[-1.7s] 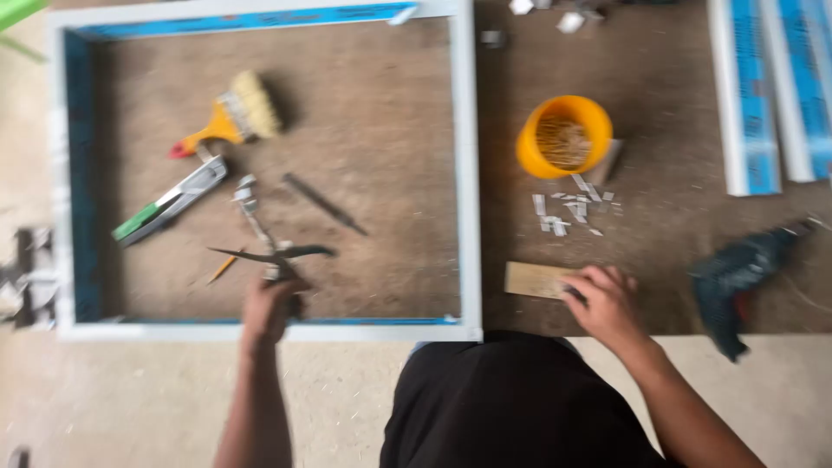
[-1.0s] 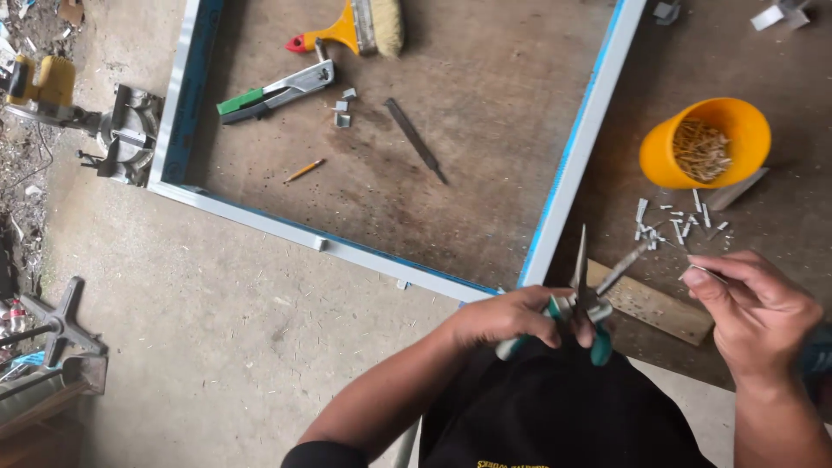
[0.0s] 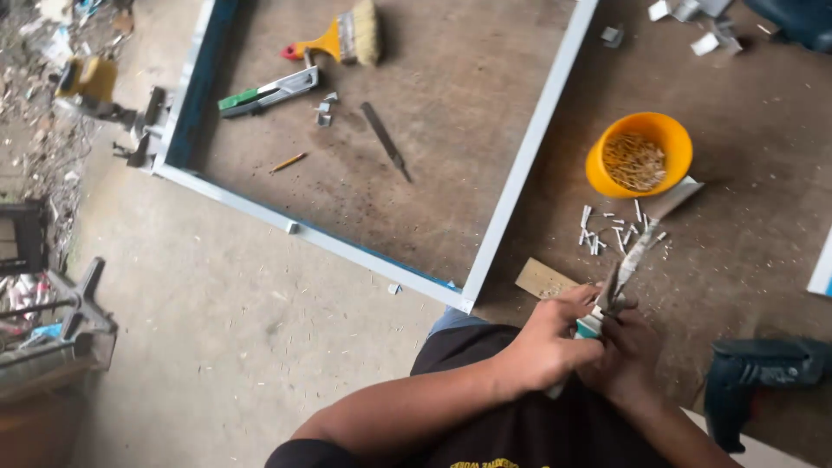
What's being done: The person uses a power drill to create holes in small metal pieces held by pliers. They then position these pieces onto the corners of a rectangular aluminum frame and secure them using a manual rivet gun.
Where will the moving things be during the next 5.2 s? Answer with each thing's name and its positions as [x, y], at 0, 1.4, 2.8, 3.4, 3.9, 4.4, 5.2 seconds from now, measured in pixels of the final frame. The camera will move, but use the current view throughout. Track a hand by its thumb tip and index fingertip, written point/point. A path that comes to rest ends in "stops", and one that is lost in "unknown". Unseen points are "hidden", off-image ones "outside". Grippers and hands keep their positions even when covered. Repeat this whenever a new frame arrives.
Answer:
teal-handled needle-nose pliers: [597, 316] [554, 351] [528, 357] [532, 363] [538, 362] stops
small aluminum angle bracket: hidden [672, 293] [564, 303] stops
dark teal power drill: [767, 368] [767, 368] [772, 371] [677, 465] [619, 436] [619, 446] [614, 443]
left hand: [604, 356]/[611, 343] [508, 389]/[523, 398] [509, 393]/[534, 382] [518, 404]/[542, 396] [523, 401]/[552, 395] [535, 409]/[555, 393] [533, 409]/[556, 396]
right hand: [590, 328]/[590, 329] [680, 296]/[672, 285] [710, 376]/outside outside/[686, 402] [601, 446]/[620, 367] [609, 465]/[619, 375] [608, 467]/[617, 371]

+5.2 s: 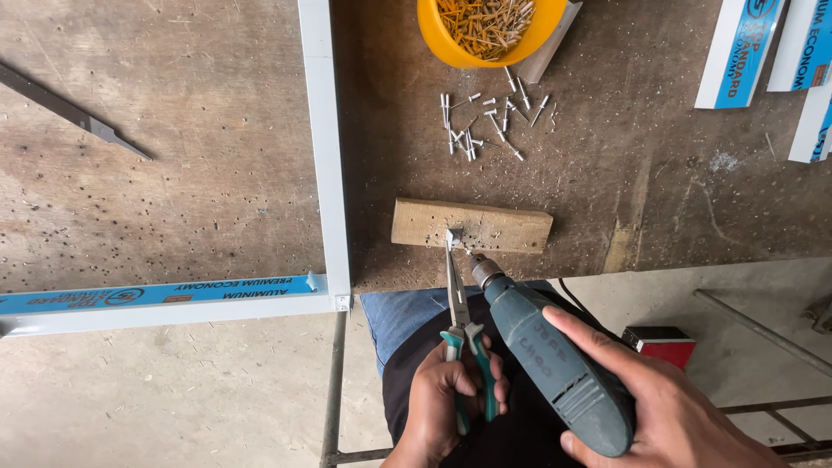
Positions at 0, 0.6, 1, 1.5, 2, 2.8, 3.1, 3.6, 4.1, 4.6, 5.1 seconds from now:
teal-handled needle-nose pliers: [460, 320] [461, 320] [461, 321] [463, 318] [465, 320] [463, 320] [462, 321] [466, 320] [469, 316] [460, 310] [441, 310]
small aluminum angle bracket: [454, 238] [454, 238] [454, 237] [454, 236] [454, 236] [451, 237] [449, 238] [451, 236] [453, 235] [447, 212] [436, 229]
dark teal power drill: [556, 360] [555, 361] [556, 363] [551, 362] [544, 347] [544, 345] [550, 328] [552, 334] [541, 327] [697, 311] [662, 335]
left hand: [471, 390]/[487, 349] [472, 390]/[488, 349] [473, 390]/[489, 351] [474, 389]/[490, 348] [479, 389]/[496, 350] [472, 391]/[492, 352] [472, 390]/[492, 351] [479, 390]/[497, 347] [483, 388]/[501, 346] [475, 379]/[489, 336] [449, 376]/[470, 339]
right hand: [572, 440]/[546, 308] [572, 441]/[545, 312] [570, 439]/[545, 312] [583, 443]/[531, 298] [557, 428]/[499, 280] [563, 419]/[497, 268] [585, 394]/[495, 260] [553, 434]/[502, 268] [545, 435]/[494, 268] [741, 426]/[626, 296] unknown

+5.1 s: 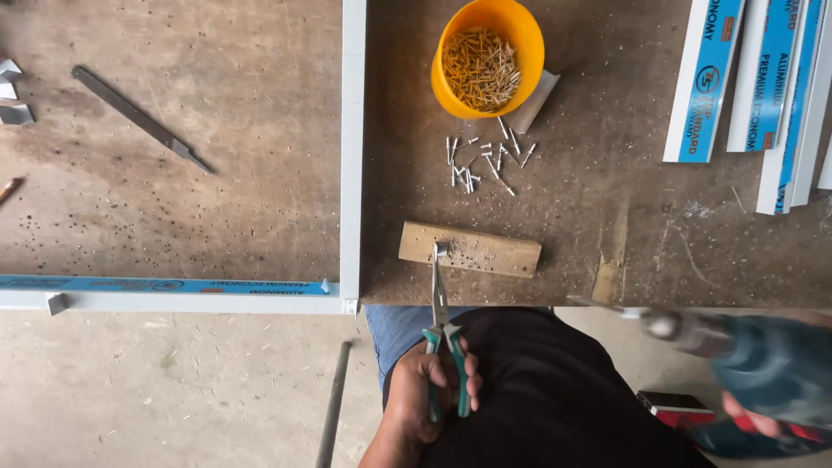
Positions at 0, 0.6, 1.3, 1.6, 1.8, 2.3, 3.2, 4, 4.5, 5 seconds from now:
teal-handled needle-nose pliers: [441, 320] [464, 326] [462, 325] [462, 325] [462, 325] [463, 325] [467, 327] [466, 327] [466, 324] [472, 324]
small aluminum angle bracket: [441, 248] [449, 255] [445, 253] [445, 252] [445, 252] [446, 251] [449, 252] [449, 254] [448, 252] [461, 252]
dark teal power drill: [623, 342] [600, 366] [543, 364] [540, 362] [540, 362] [538, 361] [523, 359] [516, 364] [518, 346] [531, 339]
left hand: [444, 379]/[466, 349] [480, 384]/[497, 349] [479, 385]/[497, 352] [477, 384]/[495, 352] [478, 385]/[494, 352] [478, 385]/[495, 354] [484, 388]/[491, 361] [483, 387]/[485, 365] [484, 381]/[506, 370] [484, 382]/[504, 358]

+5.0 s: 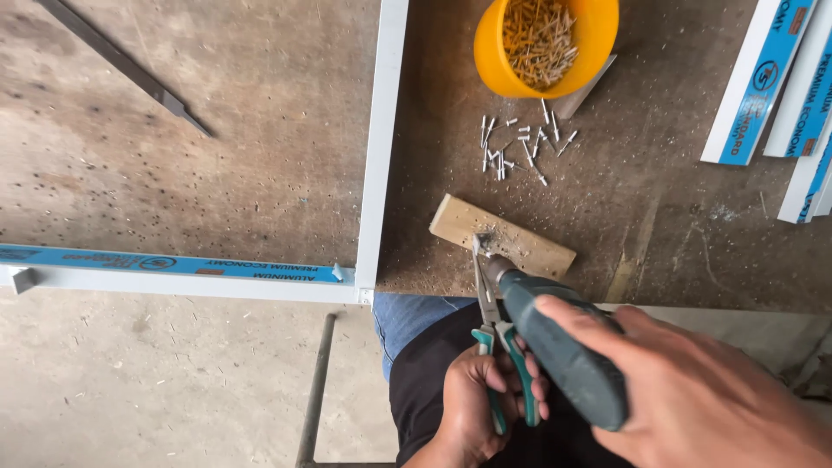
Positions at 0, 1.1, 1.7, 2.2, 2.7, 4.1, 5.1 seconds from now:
teal-handled needle-nose pliers: [490, 317] [513, 276] [526, 273] [516, 279] [525, 283] [512, 299] [313, 373]
small aluminum angle bracket: [482, 241] [593, 194] [613, 182] [606, 190] [624, 166] [584, 198] [290, 284]
dark teal power drill: [563, 342] [707, 307] [731, 321] [739, 322] [761, 328] [759, 342] [586, 245]
left hand: [501, 380]/[522, 355] [510, 358]/[534, 310] [520, 358]/[544, 305] [515, 369]/[543, 310] [521, 371]/[537, 331] [511, 371]/[522, 349] outside/[325, 413]
right hand: [579, 426]/[542, 292] [735, 397]/[724, 270] [761, 418]/[747, 281] [766, 419]/[761, 282] [797, 423]/[798, 281] [822, 441]/[775, 297] [569, 288]/[615, 221]

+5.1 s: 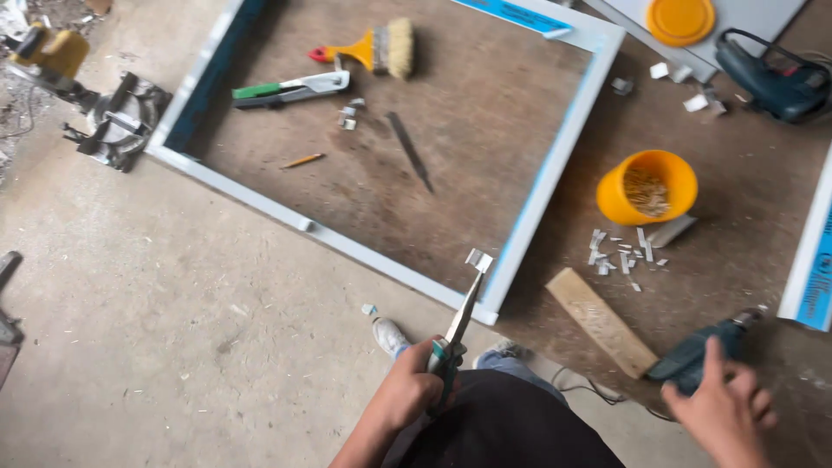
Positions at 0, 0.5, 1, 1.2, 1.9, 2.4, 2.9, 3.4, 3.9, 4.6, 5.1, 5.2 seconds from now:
teal-handled needle-nose pliers: [451, 343] [297, 336] [311, 216] [335, 183] [352, 186] stops
small aluminum angle bracket: [480, 260] [326, 276] [393, 166] [391, 150] [268, 114] [240, 114] [233, 81] [271, 88] [213, 53] [98, 18] [96, 21] [82, 15]
flat metal file: [410, 151] [410, 151] [410, 151] [410, 151] [410, 151] [411, 144] [392, 124] [296, 105] [249, 76] [154, 50] [176, 76] [229, 94]
left hand: [434, 397]/[458, 366] [233, 374]/[267, 363] [274, 216]/[291, 220] [308, 189]/[316, 182] [253, 108]/[268, 127] [239, 112]/[230, 123] [220, 72]/[222, 98] [260, 82]/[262, 108] [201, 46]/[207, 78] [88, 6]/[102, 38] [82, 14]/[90, 45] [64, 5]/[79, 38]
right hand: [658, 386]/[703, 335] [326, 275]/[320, 268] [391, 166]/[387, 162] [387, 154]/[386, 137] [271, 108]/[269, 112] [406, 157]/[421, 131] [372, 147]/[383, 144] [291, 150]/[288, 108] [243, 122]/[235, 80] [143, 90]/[135, 49] [161, 112]/[157, 73] [197, 135]/[196, 102]

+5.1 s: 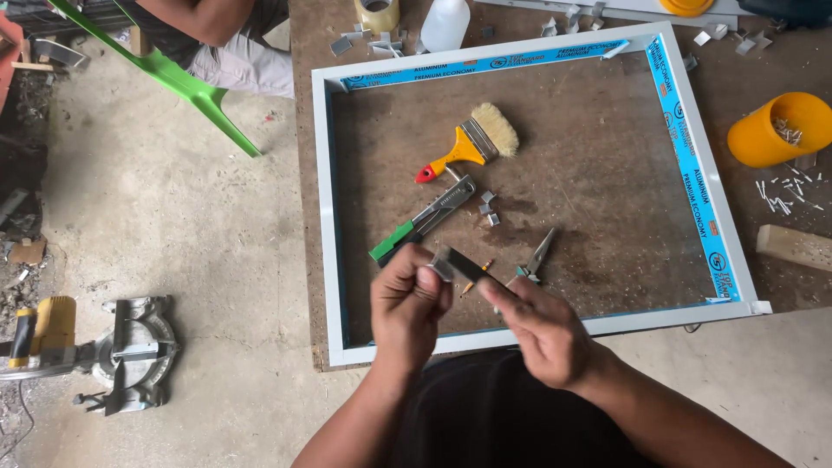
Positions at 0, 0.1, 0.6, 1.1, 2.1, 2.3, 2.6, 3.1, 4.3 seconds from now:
small aluminum angle bracket: [442, 268] [443, 271] [478, 276] [366, 254] [423, 335] [423, 346] hidden hidden [405, 364]
flat metal file: [476, 273] [528, 258] [479, 273] [587, 219] [595, 237] stops
short yellow pencil: [473, 282] [473, 282] [473, 282] [473, 282] [466, 283] [472, 276] [461, 270] [436, 318] [358, 434]
left hand: [436, 270]/[437, 296] [432, 272]/[437, 295] [466, 276]/[468, 298] [374, 257]/[369, 265] [413, 343]/[424, 356] [416, 349]/[424, 362] [400, 355]/[405, 358] [423, 343]/[410, 354] [371, 420]/[391, 428]
right hand: [512, 315]/[490, 281] [547, 315]/[536, 284] [531, 320]/[505, 288] [595, 247]/[583, 213] [468, 279]/[474, 283] [475, 276]/[479, 276] [467, 276]/[471, 272] [444, 322]/[451, 324] [408, 426]/[411, 390]

